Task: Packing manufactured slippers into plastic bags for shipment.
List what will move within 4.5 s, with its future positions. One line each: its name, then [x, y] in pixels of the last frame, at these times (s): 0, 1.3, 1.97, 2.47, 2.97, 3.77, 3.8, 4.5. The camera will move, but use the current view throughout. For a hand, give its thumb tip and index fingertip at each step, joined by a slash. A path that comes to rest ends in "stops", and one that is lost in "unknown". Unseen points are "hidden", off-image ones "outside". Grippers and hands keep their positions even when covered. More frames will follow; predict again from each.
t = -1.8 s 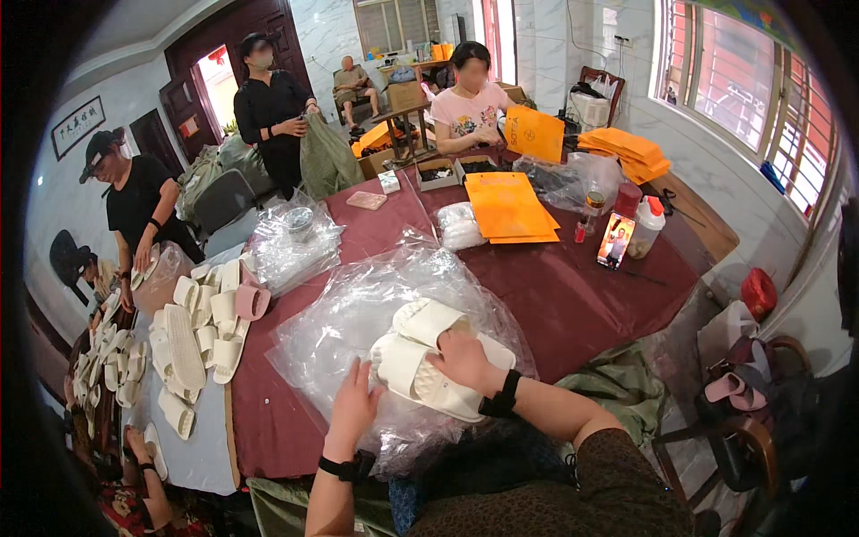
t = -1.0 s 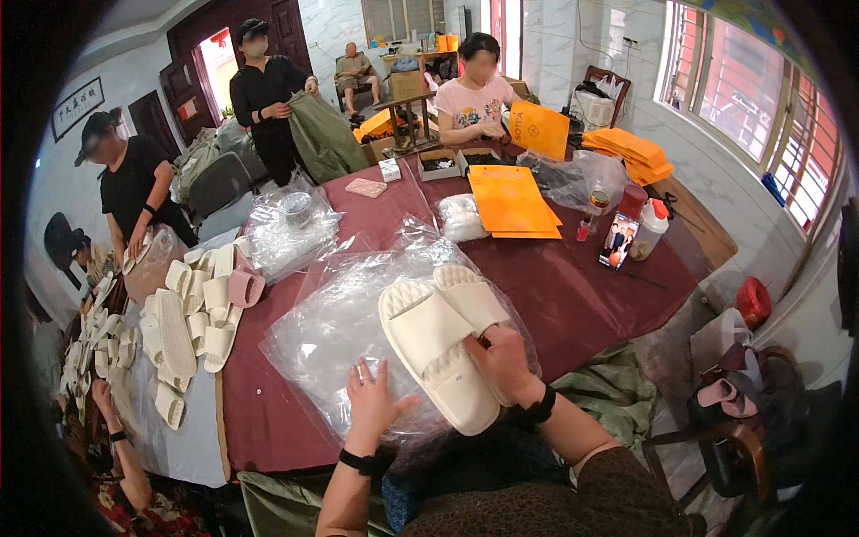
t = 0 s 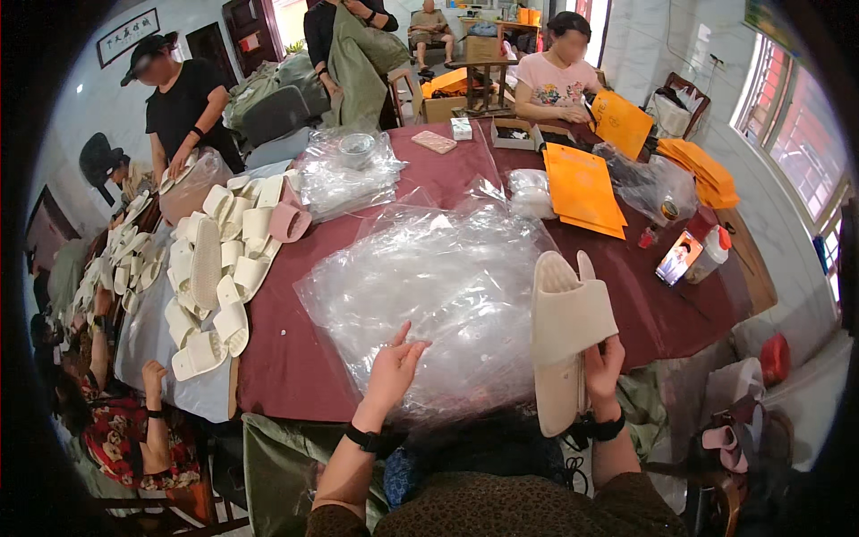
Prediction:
pair of cream slippers: [570, 336] [487, 382] [480, 336] [437, 312] [413, 320] [389, 319] [389, 318] [300, 375]
clear plastic bag: [409, 315] [411, 315] [413, 317] [408, 322] [402, 329] [390, 322] [391, 322] [308, 379]
left hand: [423, 348]/[427, 346] [436, 345]/[439, 337] [473, 374]/[481, 353] [481, 388]/[495, 369] [504, 407]/[522, 396] [416, 363]/[429, 359] [409, 361]/[423, 357] [292, 431]/[308, 432]
right hand: [590, 331]/[589, 318] [494, 390]/[511, 387] [487, 365]/[497, 360] [445, 325]/[462, 323] [432, 344]/[443, 338] [444, 347]/[437, 324] [449, 355]/[439, 332] [474, 354]/[482, 318]

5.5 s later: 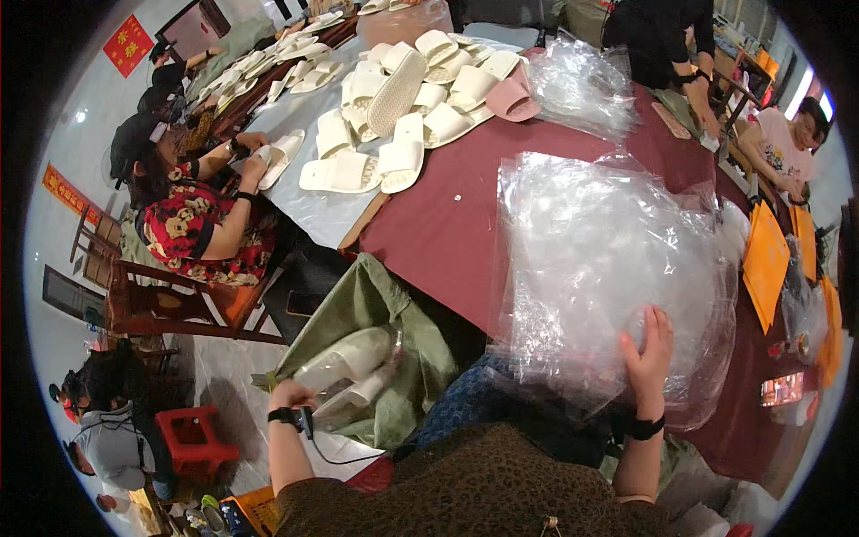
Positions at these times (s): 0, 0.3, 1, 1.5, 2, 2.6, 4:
pair of cream slippers: [352, 372] [379, 358] [393, 349] stops
clear plastic bag: [346, 375] [375, 360] [392, 352] stops
pair of cream slippers: [368, 165] [368, 165] [368, 165] [377, 163] [454, 168] [535, 189] [664, 288]
left hand: [308, 391]/[310, 392] [343, 356]/[340, 361] [410, 303]/[397, 297] [380, 161]/[348, 146] [466, 182]/[453, 168] [470, 177]/[488, 166] [566, 329]/[580, 310]
right hand: [629, 335]/[650, 310] [631, 338]/[653, 312] [635, 342]/[661, 318] [621, 339]/[649, 314] [621, 338]/[650, 314] [621, 332]/[648, 312] [668, 288]/[669, 297]

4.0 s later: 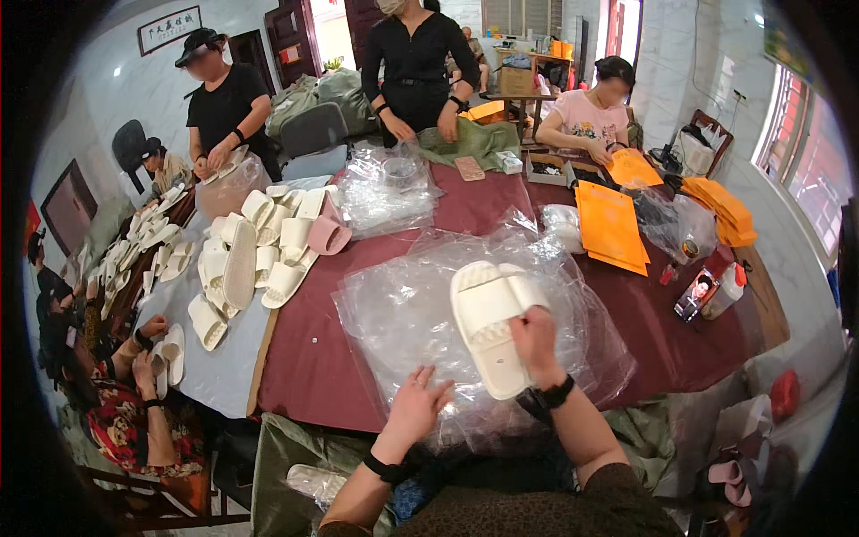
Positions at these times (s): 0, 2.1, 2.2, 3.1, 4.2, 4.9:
pair of cream slippers: [499, 322] [678, 340] [618, 342] [525, 377] [577, 351] [518, 369]
clear plastic bag: [450, 336] [450, 336] [450, 336] [462, 306] [448, 329] [448, 329]
left hand: [448, 398]/[450, 378] [477, 419]/[473, 376] [476, 426]/[478, 380] [594, 294]/[606, 278] [418, 378]/[407, 367] [447, 396]/[450, 374]
right hand: [511, 317]/[518, 322] [667, 345]/[666, 331] [601, 353]/[604, 339] [488, 361]/[492, 354] [585, 353]/[592, 340] [522, 370]/[531, 365]

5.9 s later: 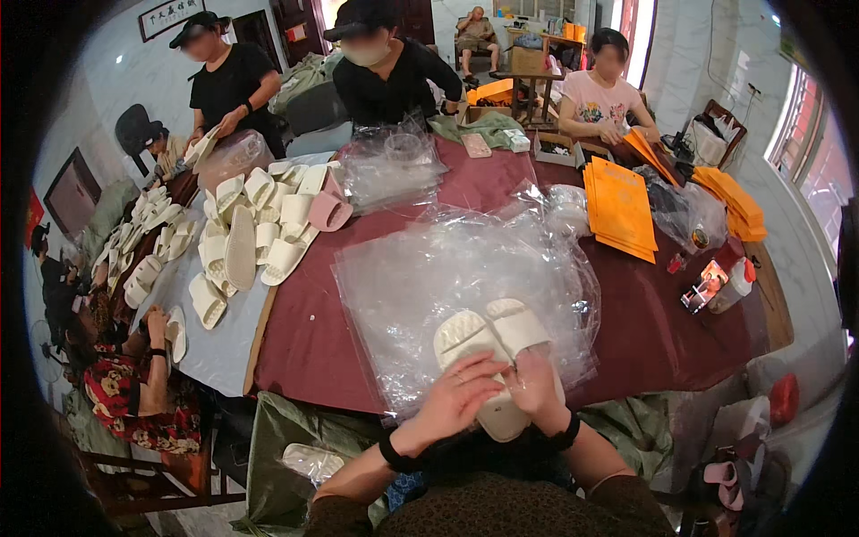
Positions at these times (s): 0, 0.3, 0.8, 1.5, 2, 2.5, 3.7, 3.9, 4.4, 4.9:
pair of cream slippers: [497, 360] [494, 319] [473, 323] [474, 333] [475, 343] [325, 366] [333, 494] [326, 484] [317, 485] [317, 485]
clear plastic bag: [443, 320] [451, 325] [451, 327] [468, 344] [471, 359] [307, 387] [331, 498] [326, 487] [316, 488] [316, 488]
left hand: [492, 393]/[500, 387] [508, 427]/[515, 423] [422, 369]/[411, 350] [439, 388]/[441, 371] [451, 380]/[438, 355] [307, 424]/[304, 398] [363, 499]/[357, 492] [336, 495]/[322, 495] [372, 471]/[359, 469] [369, 473]/[374, 484]
right hand: [504, 374]/[512, 363] [504, 320]/[514, 319] [502, 458]/[487, 439] [510, 353]/[502, 343] [514, 357]/[505, 347] [495, 366]/[510, 330] [496, 363]/[509, 332] [498, 362]/[511, 333] [495, 361]/[510, 333] [491, 367]/[506, 339]

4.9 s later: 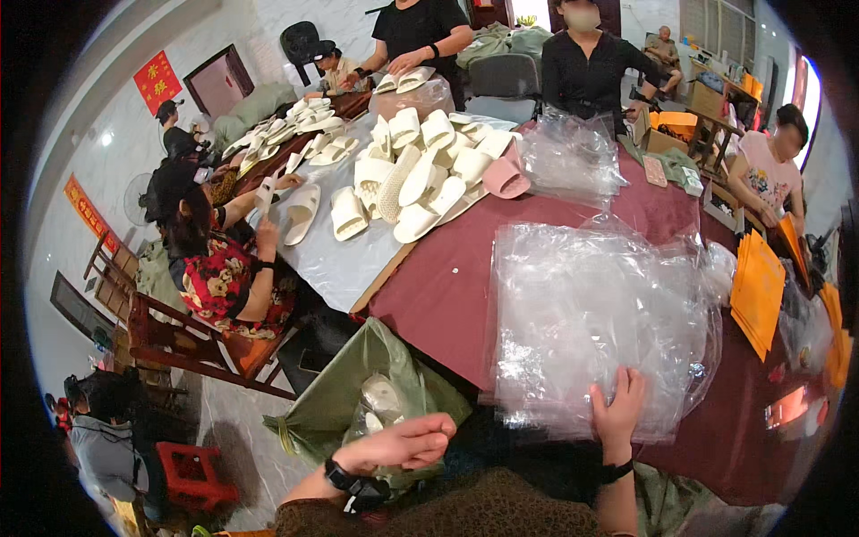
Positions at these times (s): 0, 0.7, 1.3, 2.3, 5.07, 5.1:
cream slipper: [427, 213] [427, 210] [414, 183] [633, 355] [645, 376] [645, 376]
cream slipper: [420, 177] [420, 177] [407, 164] [569, 317] [585, 327] [585, 327]
left hand: [445, 439]/[440, 451] [457, 233]/[447, 204] [408, 220]/[410, 210] [542, 326]/[568, 312] [439, 388]/[438, 363] [422, 393]/[423, 370]
right hand: [596, 390]/[622, 371] [595, 394]/[623, 375] [595, 389]/[623, 371] [597, 386]/[620, 367] [614, 493]/[620, 481] [614, 492]/[620, 480]

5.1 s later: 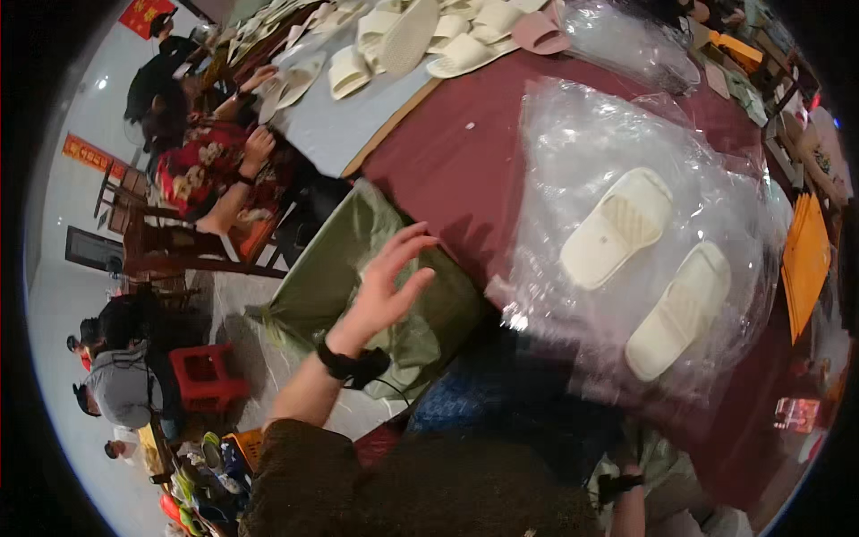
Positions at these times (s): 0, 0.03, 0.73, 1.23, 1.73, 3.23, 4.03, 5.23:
pair of cream slippers: hidden hidden [309, 308] [382, 291] [387, 284] hidden hidden hidden
clear plastic bag: hidden hidden [308, 311] [383, 297] [386, 288] hidden hidden hidden
pair of cream slippers: hidden hidden [295, 356] [367, 348] [364, 340] hidden [371, 330] hidden
clear plastic bag: hidden hidden [293, 363] [360, 354] [358, 346] hidden [371, 333] hidden
green woven sack: [369, 302] [369, 302] [317, 334] [369, 325] [360, 320] [358, 318] [340, 320] [349, 318]
left hand: [422, 279]/[425, 246] [402, 285]/[406, 255] [364, 445]/[372, 436] [338, 402]/[339, 396] [323, 350]/[341, 342] [315, 399]/[322, 397] [460, 393]/[456, 360] [570, 326]/[584, 279]
right hand: [609, 429]/[618, 416] [609, 428]/[618, 416] [338, 388]/[327, 369] [461, 286]/[471, 278] [483, 278]/[492, 276] [481, 272]/[481, 273] [479, 399]/[480, 378] [637, 360]/[647, 347]

